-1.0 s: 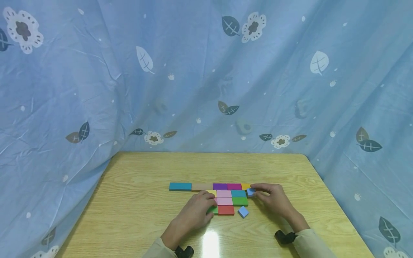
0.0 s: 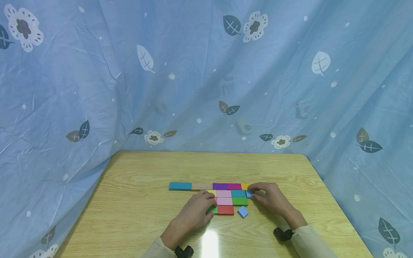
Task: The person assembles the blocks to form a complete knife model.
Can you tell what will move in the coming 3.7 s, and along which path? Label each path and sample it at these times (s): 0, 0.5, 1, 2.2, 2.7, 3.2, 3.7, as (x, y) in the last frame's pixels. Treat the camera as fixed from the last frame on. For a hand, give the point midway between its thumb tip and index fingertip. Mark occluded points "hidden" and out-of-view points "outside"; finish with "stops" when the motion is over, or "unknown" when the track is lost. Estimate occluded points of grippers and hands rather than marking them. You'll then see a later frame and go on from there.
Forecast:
left hand: (215, 211) (216, 211) (216, 211) (215, 211) (216, 210) (216, 210) (212, 200)
right hand: (252, 194) (252, 193) (252, 202) (242, 213) (240, 212) (240, 213) (250, 202)

